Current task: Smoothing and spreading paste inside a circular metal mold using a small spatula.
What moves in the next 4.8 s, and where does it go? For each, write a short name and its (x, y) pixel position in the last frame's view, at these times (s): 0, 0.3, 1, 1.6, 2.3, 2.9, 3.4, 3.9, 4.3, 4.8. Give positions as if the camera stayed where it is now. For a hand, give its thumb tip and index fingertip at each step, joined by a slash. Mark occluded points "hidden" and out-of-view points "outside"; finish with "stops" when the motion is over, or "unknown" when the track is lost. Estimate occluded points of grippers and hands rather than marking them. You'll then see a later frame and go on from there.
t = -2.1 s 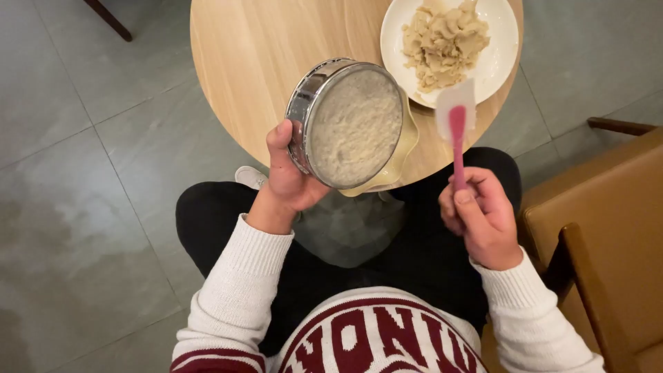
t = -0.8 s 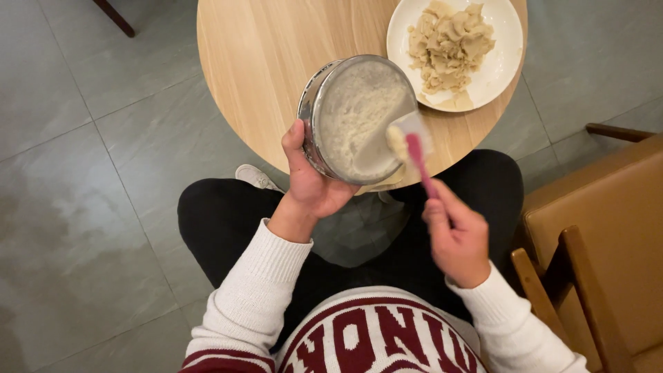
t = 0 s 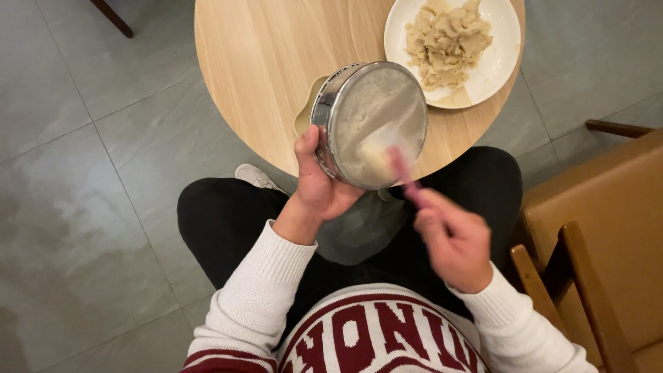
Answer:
round metal sieve: (369, 125) (371, 128) (386, 143) (392, 147) (367, 126) (348, 121) (358, 114) (354, 121) (352, 126) (352, 126)
pink silicone spatula: (408, 182) (419, 164) (408, 175) (402, 190) (491, 120) (514, 153) (502, 148) (504, 151) (479, 161) (419, 136)
left hand: (310, 124)/(359, 116) (310, 126)/(363, 118) (329, 141)/(378, 139) (338, 136)/(381, 139) (312, 124)/(364, 112) (303, 129)/(348, 115) (380, 159)/(309, 67) (384, 166)/(337, 75) (380, 173)/(339, 80) (364, 185)/(333, 82)
right hand: (418, 209)/(414, 192) (427, 200)/(423, 184) (417, 206)/(411, 206) (415, 215)/(408, 212) (487, 147)/(494, 122) (529, 188)/(528, 164) (514, 175)/(507, 156) (512, 180)/(511, 153) (507, 204)/(496, 175) (437, 151)/(426, 136)

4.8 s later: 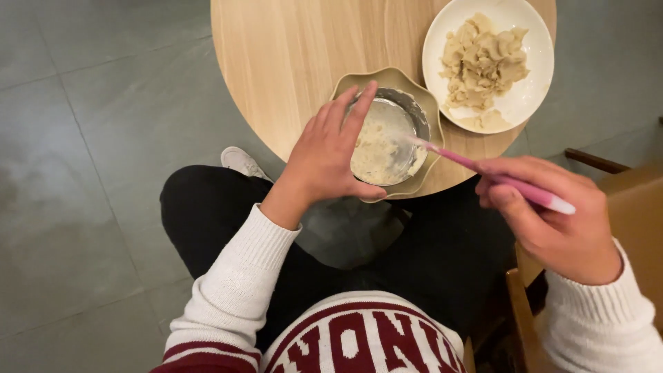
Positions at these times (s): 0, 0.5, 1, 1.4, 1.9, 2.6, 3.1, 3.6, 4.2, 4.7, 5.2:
pink silicone spatula: (471, 165) (475, 146) (456, 153) (398, 186) (412, 166) (433, 165) (409, 176) (403, 188) (427, 173) (425, 156) (430, 163)
left hand: (384, 198)/(373, 87) (390, 190)/(372, 88) (389, 197)/(372, 93) (392, 194)/(367, 88) (382, 190)/(363, 86) (398, 187)/(364, 90) (397, 188)/(364, 90) (400, 189)/(362, 89) (391, 193)/(359, 90) (382, 194)/(343, 95) (380, 191)/(350, 92)
right hand: (491, 185)/(478, 166) (483, 153)/(477, 146) (489, 147)/(466, 147) (405, 223)/(397, 192) (435, 167)/(424, 166) (435, 186)/(431, 170) (418, 200)/(406, 177) (414, 215)/(401, 196) (434, 180)/(428, 167) (436, 178)/(429, 159) (436, 176)/(427, 170)

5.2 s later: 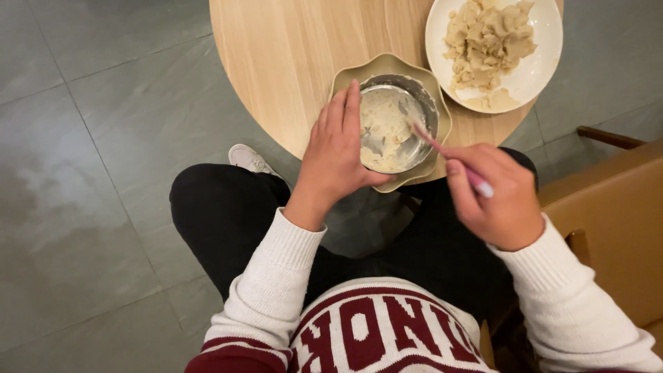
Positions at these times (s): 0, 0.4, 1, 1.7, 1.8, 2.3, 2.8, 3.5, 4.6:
pink silicone spatula: (440, 148) (428, 140) (416, 127) (412, 168) (404, 140) (406, 154) (413, 103) (424, 162) (460, 120)
right hand: (447, 161)/(438, 155) (449, 143)/(435, 139) (443, 131)/(428, 122) (421, 192)/(413, 170) (410, 169)/(402, 148) (422, 177)/(411, 160) (426, 90)/(416, 98) (426, 181)/(415, 165) (486, 110)/(471, 113)

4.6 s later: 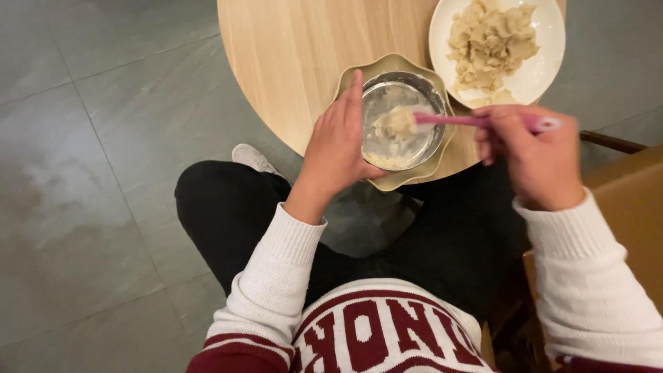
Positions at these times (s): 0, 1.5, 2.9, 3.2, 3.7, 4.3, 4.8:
pink silicone spatula: (464, 120) (430, 140) (421, 140) (428, 142) (415, 166) (427, 140) (421, 151)
left hand: (392, 177)/(358, 74) (394, 178)/(358, 68) (388, 172)/(359, 69) (387, 176)/(360, 71) (382, 172)/(361, 73) (392, 183)/(372, 71) (399, 179)/(374, 72)
right hand: (490, 110)/(475, 113) (451, 124)/(435, 132) (422, 175)/(419, 151) (432, 175)/(425, 150) (418, 199)/(411, 176) (423, 181)/(427, 153) (418, 183)/(415, 158)

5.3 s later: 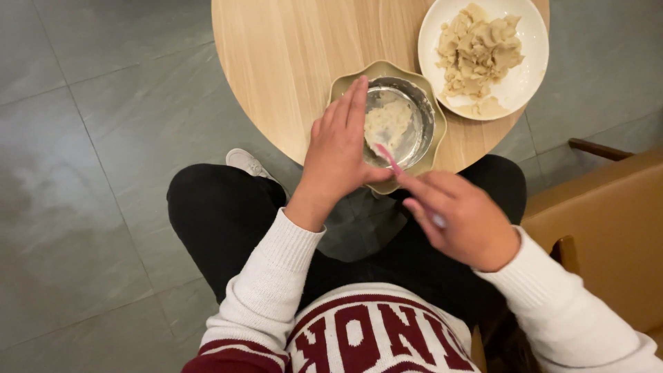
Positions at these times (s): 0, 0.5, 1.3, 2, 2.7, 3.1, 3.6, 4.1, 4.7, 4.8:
round metal sieve: (388, 124) (389, 124) (391, 126) (389, 126) (393, 135) stops
pink silicone spatula: (400, 174) (406, 136) (429, 159) (409, 145) (441, 139) (440, 167) (459, 182) (521, 173) (474, 130) (451, 145)
left hand: (390, 178)/(363, 78) (393, 178)/(354, 74) (395, 181)/(353, 78) (396, 180)/(354, 77) (390, 193)/(364, 83) (400, 194)/(380, 89) (401, 191)/(382, 89) (405, 189)/(382, 91) (404, 195)/(381, 90) (400, 195)/(382, 88)
right hand: (408, 203)/(400, 180) (408, 172)/(404, 149) (432, 190)/(426, 164) (406, 174)/(402, 152) (480, 147)/(463, 144) (459, 172)/(452, 173) (481, 182)/(470, 190) (534, 190)/(534, 177) (502, 114)/(487, 126) (462, 153)/(455, 148)

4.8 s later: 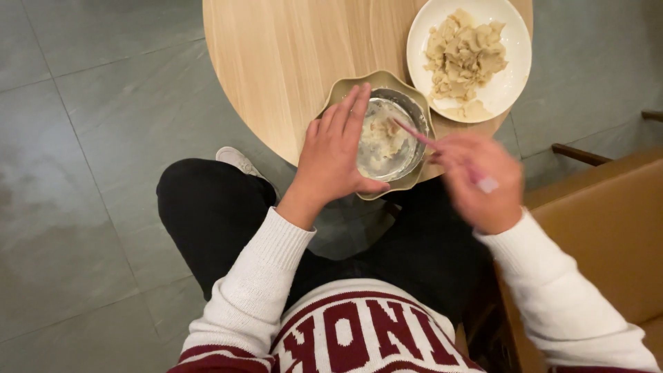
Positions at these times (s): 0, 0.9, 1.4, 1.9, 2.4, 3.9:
pink silicone spatula: (431, 144) (396, 166) (402, 160) (401, 166) (398, 163) (412, 173)
right hand: (441, 152)/(435, 147) (393, 188)/(391, 182) (399, 185)/(395, 182) (396, 191)/(396, 186) (394, 188)/(390, 182) (407, 190)/(404, 189)

